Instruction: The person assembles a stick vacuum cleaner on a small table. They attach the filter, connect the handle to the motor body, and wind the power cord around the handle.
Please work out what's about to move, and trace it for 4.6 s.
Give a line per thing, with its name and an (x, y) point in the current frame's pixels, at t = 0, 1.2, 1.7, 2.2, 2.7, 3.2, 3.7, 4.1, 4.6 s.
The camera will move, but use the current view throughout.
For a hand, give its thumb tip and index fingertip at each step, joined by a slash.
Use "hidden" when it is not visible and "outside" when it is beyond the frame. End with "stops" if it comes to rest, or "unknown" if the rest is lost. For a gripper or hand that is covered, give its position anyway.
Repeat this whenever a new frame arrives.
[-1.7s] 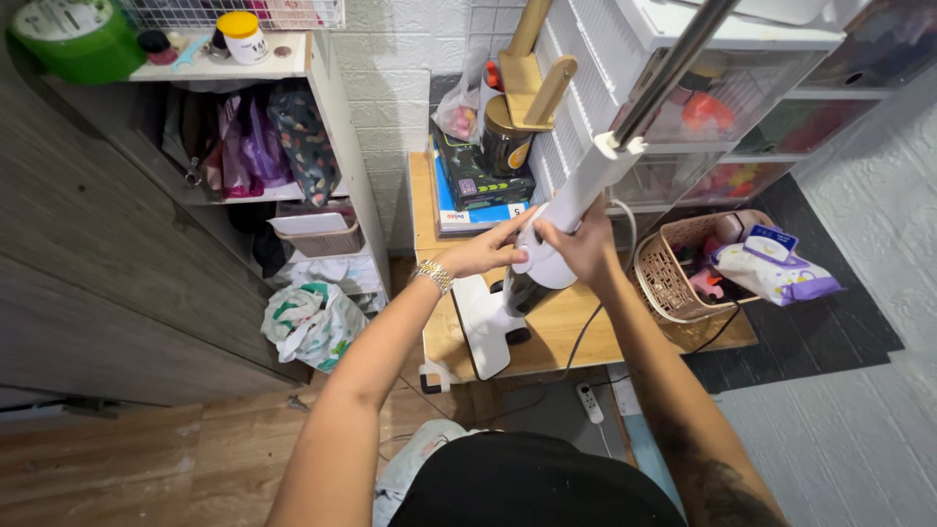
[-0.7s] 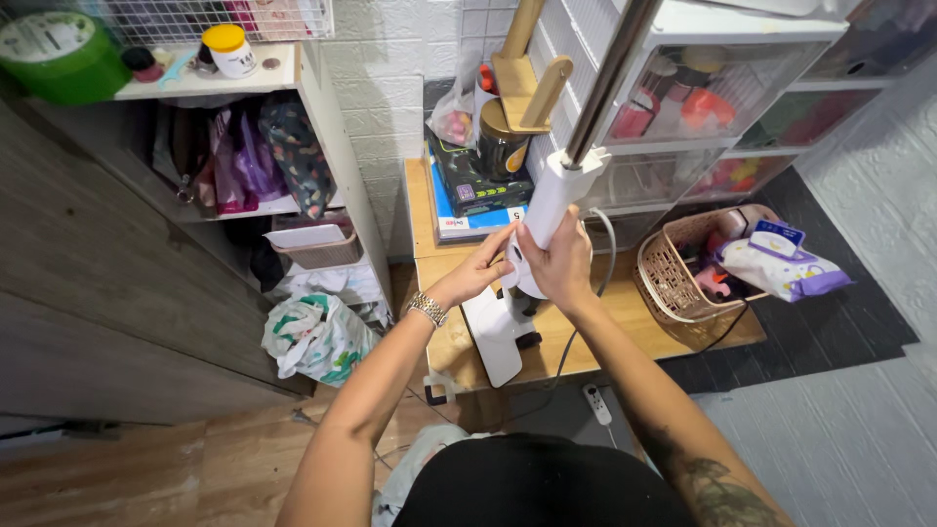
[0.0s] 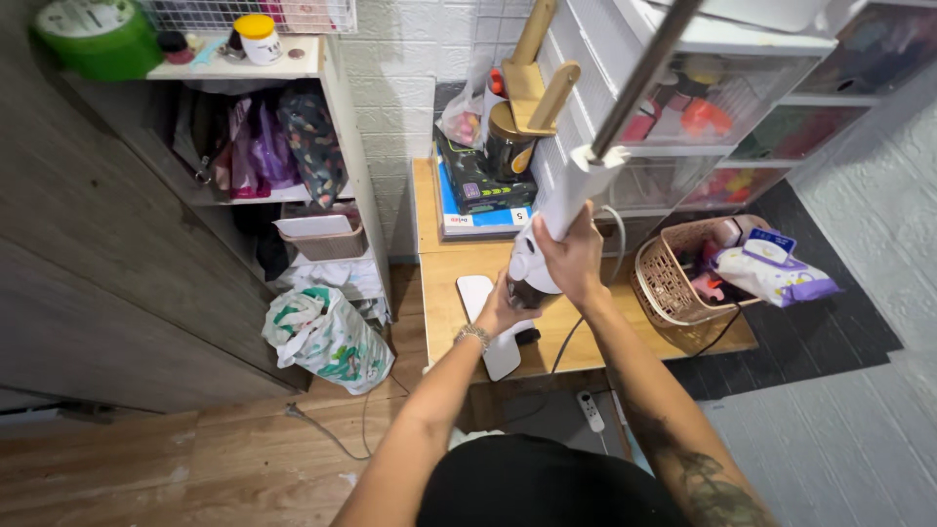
white stick vacuum cleaner: (556, 220) (541, 203) (516, 222) (516, 237) (538, 210) (553, 219) (554, 208) (544, 193) (540, 200)
left hand: (542, 315)/(519, 262) (460, 309)/(436, 240) (438, 317)/(418, 246) (459, 323)/(443, 253) (484, 298)/(474, 228) (517, 299)/(504, 234) (520, 304)/(507, 245) (478, 156)/(478, 140) (572, 66)/(576, 77)
right hand: (536, 218)/(561, 200) (598, 150)/(624, 126) (563, 171)/(542, 179) (551, 193)/(587, 168) (578, 157)/(628, 131) (564, 171)/(607, 141) (538, 188)/(573, 160) (511, 193)/(564, 171) (535, 201)/(558, 174)

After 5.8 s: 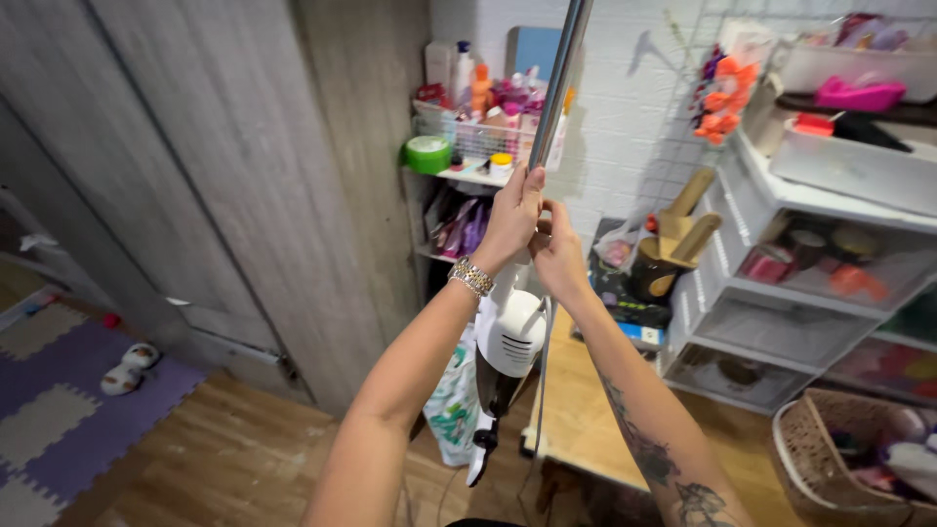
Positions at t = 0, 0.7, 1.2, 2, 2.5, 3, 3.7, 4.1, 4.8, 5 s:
white stick vacuum cleaner: (515, 300) (429, 440) (479, 495) (498, 524) (468, 479) (451, 475) (479, 483) (474, 469) (464, 516) (479, 526)
gray power cord: (543, 381) (543, 381) (543, 381) outside outside outside outside outside outside outside
left hand: (540, 170)/(541, 181) (486, 380)/(489, 391) (580, 306)/(560, 261) (552, 265)/(536, 257) (480, 276)/(474, 289) (490, 369)/(488, 353) (504, 381)/(500, 363) (493, 371)/(488, 355) (455, 352)/(451, 331) (500, 383)/(498, 351)
right hand: (535, 237)/(538, 205) (531, 273)/(554, 258) (507, 358)/(519, 348) outside outside outside outside outside outside outside

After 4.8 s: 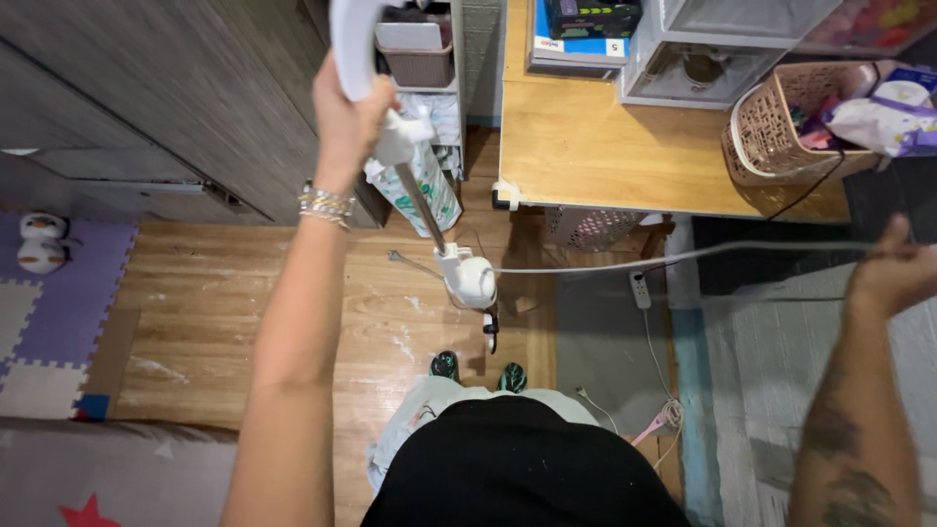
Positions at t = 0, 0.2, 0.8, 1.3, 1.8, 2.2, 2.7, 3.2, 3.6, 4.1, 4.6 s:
white stick vacuum cleaner: (451, 256) (468, 260) (478, 239) (480, 242) (485, 248) (492, 253) (468, 245) (450, 240) (442, 243) (430, 235) (421, 230)
gray power cord: (688, 255) (716, 237) (743, 232) (771, 229) (758, 165) (738, 178) (686, 169) (558, 121) (481, 58) (500, 167) (482, 220)
left hand: (386, 81)/(372, 52) (455, 108)/(442, 65) (497, 119)/(493, 92) (499, 133)/(501, 105) (513, 147)/(510, 127) (518, 173)/(514, 152) (498, 173)/(492, 163) (485, 164)/(479, 148) (475, 187)/(437, 142) (436, 162)/(424, 146) (434, 192)/(424, 178)
right hand: (890, 223)/(895, 253) (913, 169)/outside outside outside (935, 164)/outside (873, 131)/(906, 127) (766, 145)/(779, 129) (602, 91)/(600, 80) (505, 19)/(499, 9) (552, 166)/(543, 162) (464, 157)/(459, 157)

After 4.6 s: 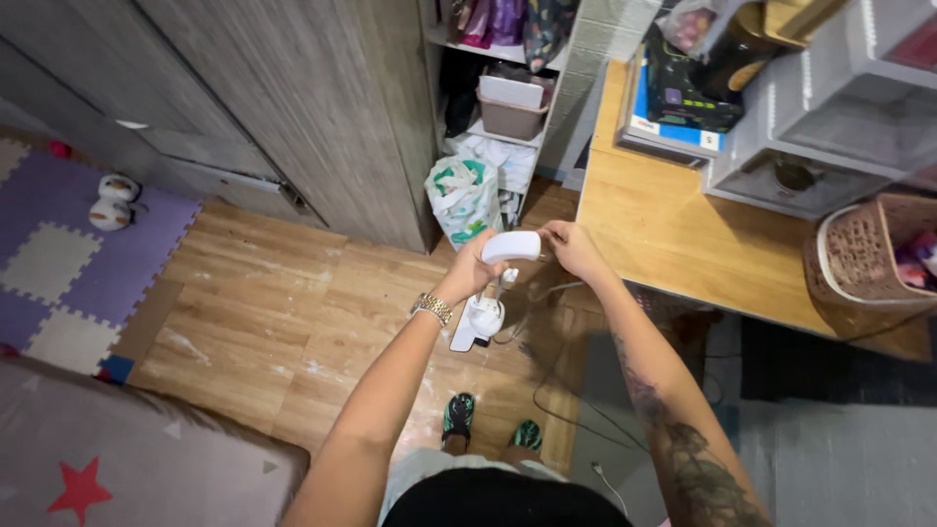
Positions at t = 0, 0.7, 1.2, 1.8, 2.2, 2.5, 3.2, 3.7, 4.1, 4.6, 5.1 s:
white stick vacuum cleaner: (486, 300) (469, 301) (489, 350) (510, 354) (485, 322) (483, 304) (474, 347) (486, 367) (509, 382) (542, 405) (530, 389)
gray power cord: (542, 297) (508, 281) (564, 246) (530, 194) (544, 339) (562, 332) (511, 302) (535, 282) (542, 240) (551, 221) (529, 230)
left hand: (509, 266)/(502, 251) (485, 260)/(472, 240) (648, 102)/(611, 80) outside (537, 32)/(492, 31) (567, 128)/(535, 100) (573, 197)/(566, 181) (580, 236)/(585, 216) (597, 185)/(610, 144) (701, 32)/(671, 37) outside/(546, 47)
right hand: (542, 235)/(537, 234) (520, 295)/(524, 301) (565, 303)/(570, 279) (527, 326)/(520, 293) (557, 401)/(562, 401) (570, 355)/(563, 345) (539, 270)/(559, 259) (572, 261)/(576, 236) (581, 233)/(565, 240) (564, 287)/(564, 289) (540, 327)/(533, 313)

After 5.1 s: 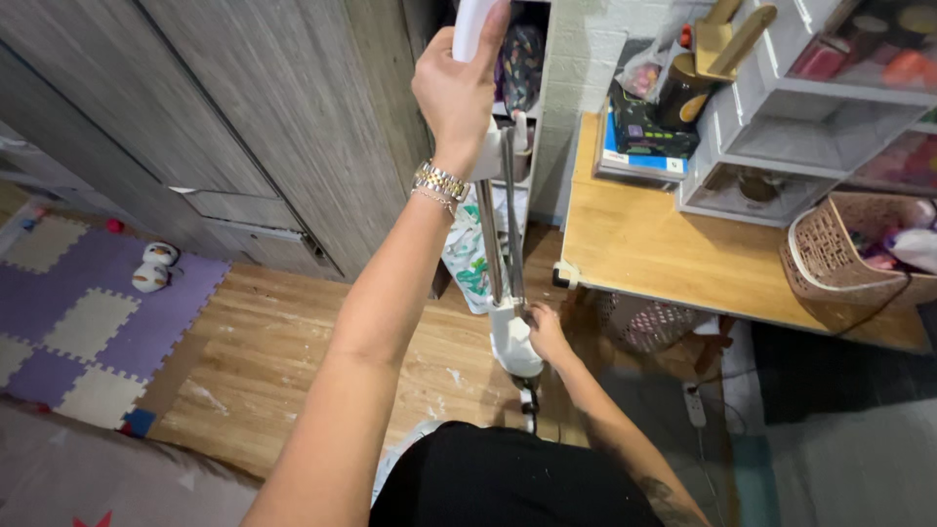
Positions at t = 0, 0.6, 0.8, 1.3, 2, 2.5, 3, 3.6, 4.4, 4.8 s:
white stick vacuum cleaner: (505, 310) (478, 274) (474, 281) (487, 309) (513, 309) (511, 301) (496, 297) (491, 281) (500, 265) (491, 271)
gray power cord: (514, 234) (544, 336) (563, 345) (544, 326) (539, 304) (518, 292) (502, 308) (510, 276) (541, 193) (533, 210)
left hand: (500, 11)/(486, 52) (480, 102)/(465, 114) (500, 139)/(481, 145) (533, 210)/(511, 207) (555, 253)/(545, 245) (521, 259)/(521, 248) (498, 281)/(492, 256) (519, 207)/(510, 189) (547, 36)/(532, 40) (534, 75)/(515, 81)
right hand: (532, 320)/(525, 308) (585, 394)/(586, 398) (610, 392)/(617, 397) (565, 356)/(559, 346) (562, 300)/(554, 295) (530, 273)/(528, 262) (508, 292)/(502, 299) (546, 271)/(539, 286) (537, 293)/(543, 313) (527, 312)/(531, 328)

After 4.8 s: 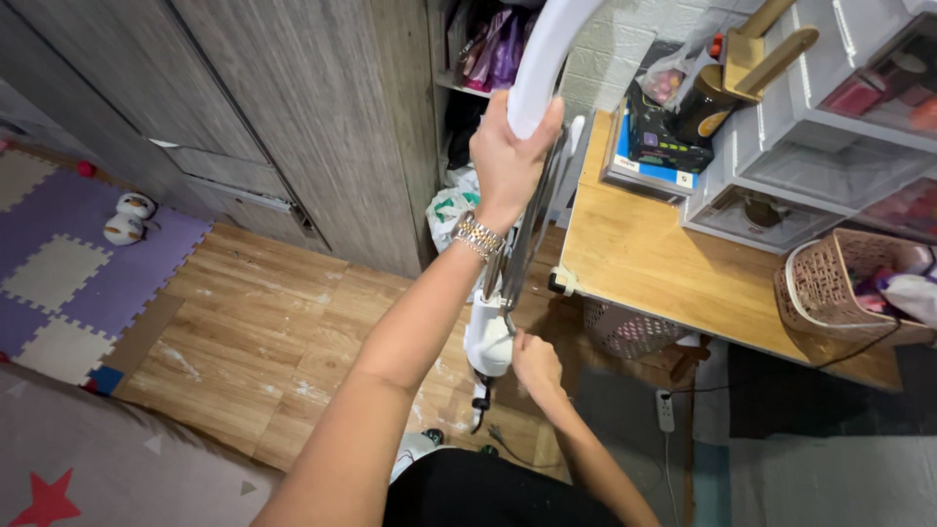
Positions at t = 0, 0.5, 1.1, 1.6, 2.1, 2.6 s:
white stick vacuum cleaner: (490, 300) (486, 304) (485, 314) (487, 333) (497, 331) (509, 335)
gray power cord: (534, 227) (512, 280) (538, 358) (533, 374) (549, 352) (529, 321)
left hand: (558, 104)/(536, 106) (527, 142)/(505, 142) (563, 233)/(541, 214) (542, 269)/(522, 253) (553, 269)/(532, 255) (531, 297)/(526, 279)
right hand: (518, 331)/(520, 346) (556, 392)/(556, 395) (582, 407)/(586, 407) (565, 422)/(563, 411) (581, 380)/(576, 368) (556, 319)/(559, 315)

